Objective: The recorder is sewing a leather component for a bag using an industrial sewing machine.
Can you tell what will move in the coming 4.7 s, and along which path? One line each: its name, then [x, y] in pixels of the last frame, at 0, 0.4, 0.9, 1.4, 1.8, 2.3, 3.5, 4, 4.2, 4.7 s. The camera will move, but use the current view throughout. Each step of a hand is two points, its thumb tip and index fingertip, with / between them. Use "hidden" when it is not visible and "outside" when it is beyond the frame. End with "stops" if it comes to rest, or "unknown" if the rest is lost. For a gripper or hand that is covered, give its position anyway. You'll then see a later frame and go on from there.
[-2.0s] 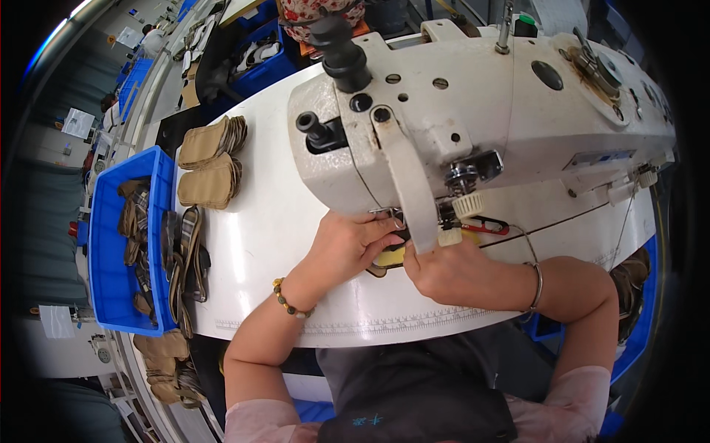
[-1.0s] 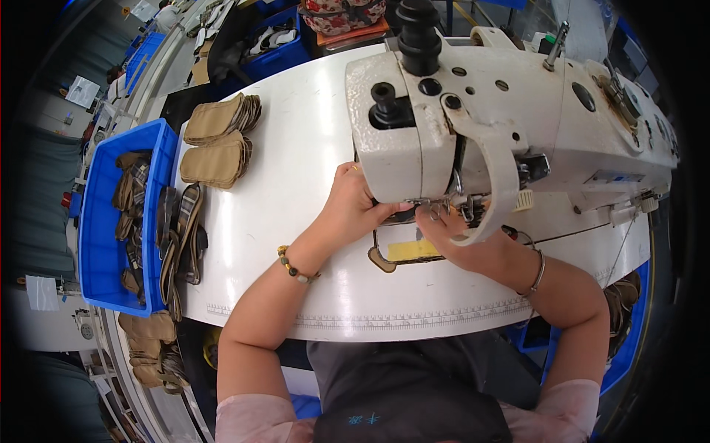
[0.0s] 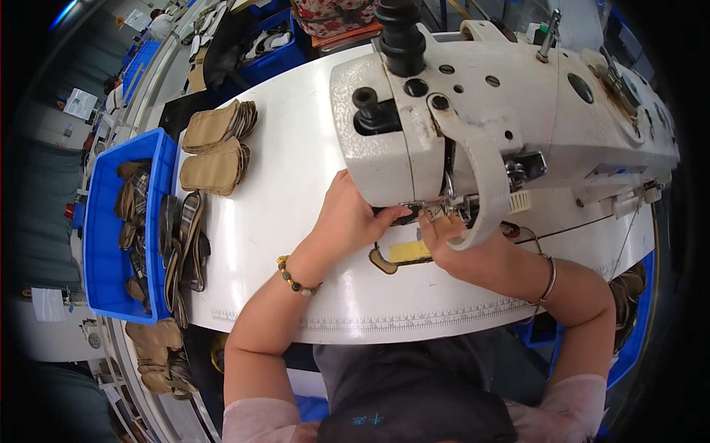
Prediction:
tan leather bag panel with plaid fabric and dark trim: [390, 213] [395, 219] [395, 220] [398, 221] hidden hidden [344, 209] [344, 212] [348, 216] [352, 222]
left hand: [405, 219]/[404, 200] [396, 213]/[397, 195] [402, 214]/[400, 197] [402, 214]/[403, 197] [396, 207]/[385, 189] [384, 205]/[379, 183] [402, 209]/[405, 182] [404, 206]/[406, 177] [406, 203]/[408, 175] [402, 210]/[402, 185]
right hand: [463, 212]/[433, 211] [436, 248]/[424, 225] [430, 215]/[413, 207] [433, 242]/[417, 221] [433, 242]/[419, 221] [428, 248]/[435, 249] [435, 254]/[410, 230] [432, 253]/[412, 229] [434, 251]/[413, 227] [430, 247]/[413, 225]

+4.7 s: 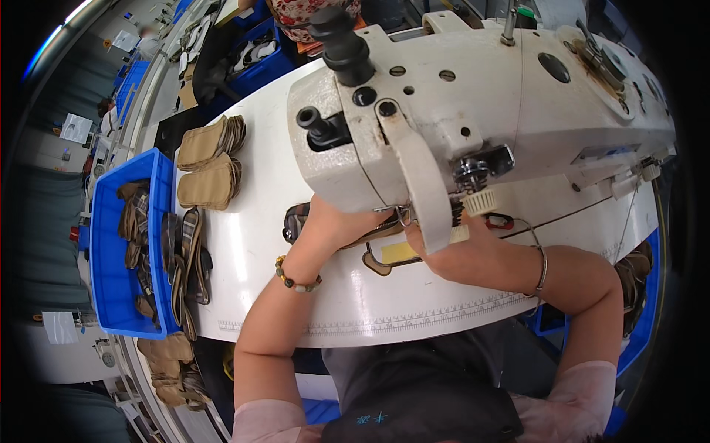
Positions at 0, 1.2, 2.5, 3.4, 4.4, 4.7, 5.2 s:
tan leather bag panel with plaid fabric and dark trim: [346, 226] [364, 236] [372, 247] [376, 249] [369, 259] [364, 261] [366, 264]
left hand: [394, 210]/[392, 185] [358, 213]/[368, 202] [382, 239]/[398, 220] [387, 240]/[402, 222] [383, 225]/[386, 219] [372, 227]/[375, 220] [381, 224]/[389, 213]
right hand: [427, 244]/[407, 224] [415, 267]/[411, 261] [421, 259]/[407, 248] [418, 271]/[412, 263] [415, 257]/[403, 238] [417, 264]/[408, 253] [418, 262]/[412, 252]

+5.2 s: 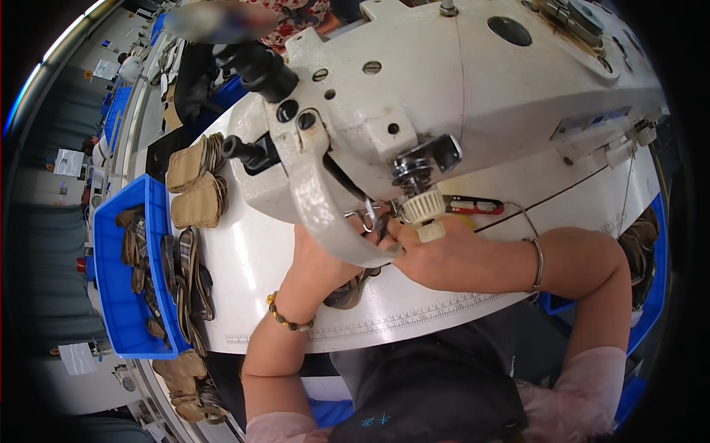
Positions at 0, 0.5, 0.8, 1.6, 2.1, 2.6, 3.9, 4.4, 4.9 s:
tan leather bag panel with plaid fabric and dark trim: [357, 266] [359, 268] [369, 272] [385, 272] [377, 272] [376, 249] [383, 249] [352, 230] [355, 229]
left hand: [367, 225]/[373, 212] [368, 224]/[371, 214] [370, 236]/[378, 219] [373, 241]/[389, 221] [373, 258]/[381, 240] [383, 277]/[398, 255] [382, 244]/[386, 232] [377, 270]/[396, 247] [393, 263]/[405, 252]
right hand: [411, 258]/[404, 249] [410, 253]/[402, 241] [406, 258]/[405, 251] [408, 245]/[404, 234] [423, 296]/[410, 267] [423, 305]/[433, 294] [420, 271]/[424, 260] [424, 281]/[423, 264] [427, 295]/[419, 271]

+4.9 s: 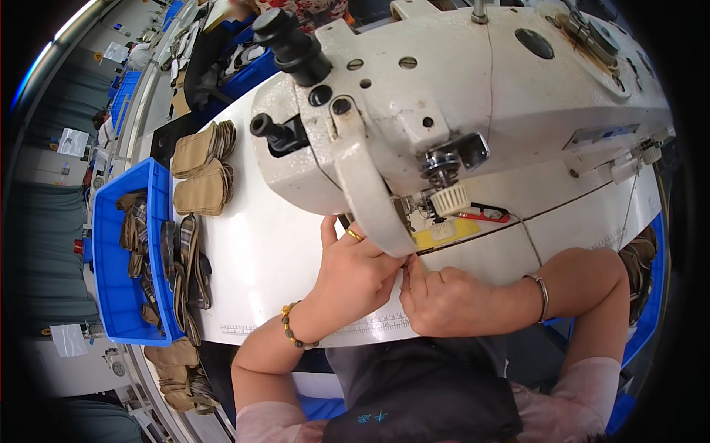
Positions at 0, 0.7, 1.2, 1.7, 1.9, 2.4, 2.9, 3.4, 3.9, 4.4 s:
tan leather bag panel with plaid fabric and dark trim: [361, 225] [390, 235] [384, 227] [375, 225] [377, 227] [386, 232] [386, 229] [383, 228] [362, 225] [345, 218]
left hand: [396, 262]/[409, 251] [392, 229]/[396, 221] [375, 230]/[385, 212] [380, 218]/[387, 208] [380, 223]/[389, 208] [381, 239]/[392, 218] [379, 228]/[396, 214] [375, 227]/[378, 217] [375, 228]/[370, 210] [368, 232]/[376, 211]
right hand: [427, 296]/[422, 272] [420, 265]/[416, 246] [417, 260]/[404, 233] [419, 258]/[407, 236] [416, 259]/[407, 241] [414, 263]/[409, 247] [412, 256]/[411, 245] [415, 251]/[411, 242] [413, 246]/[402, 232] [419, 244]/[403, 222]

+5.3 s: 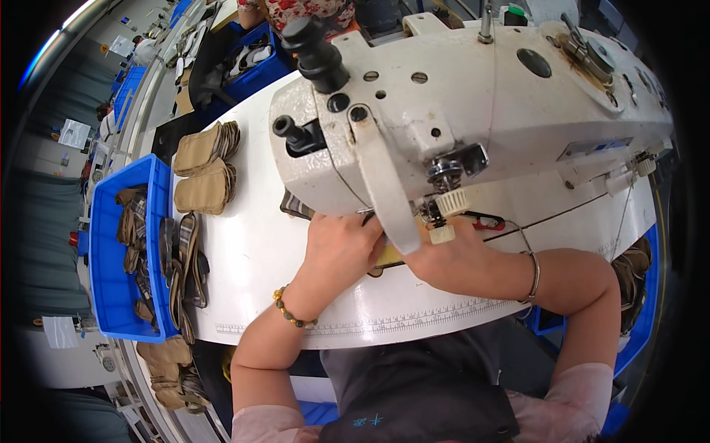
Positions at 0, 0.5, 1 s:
right hand: [419, 248]/[410, 232] [415, 229]/[404, 216] [420, 242]/[408, 230]

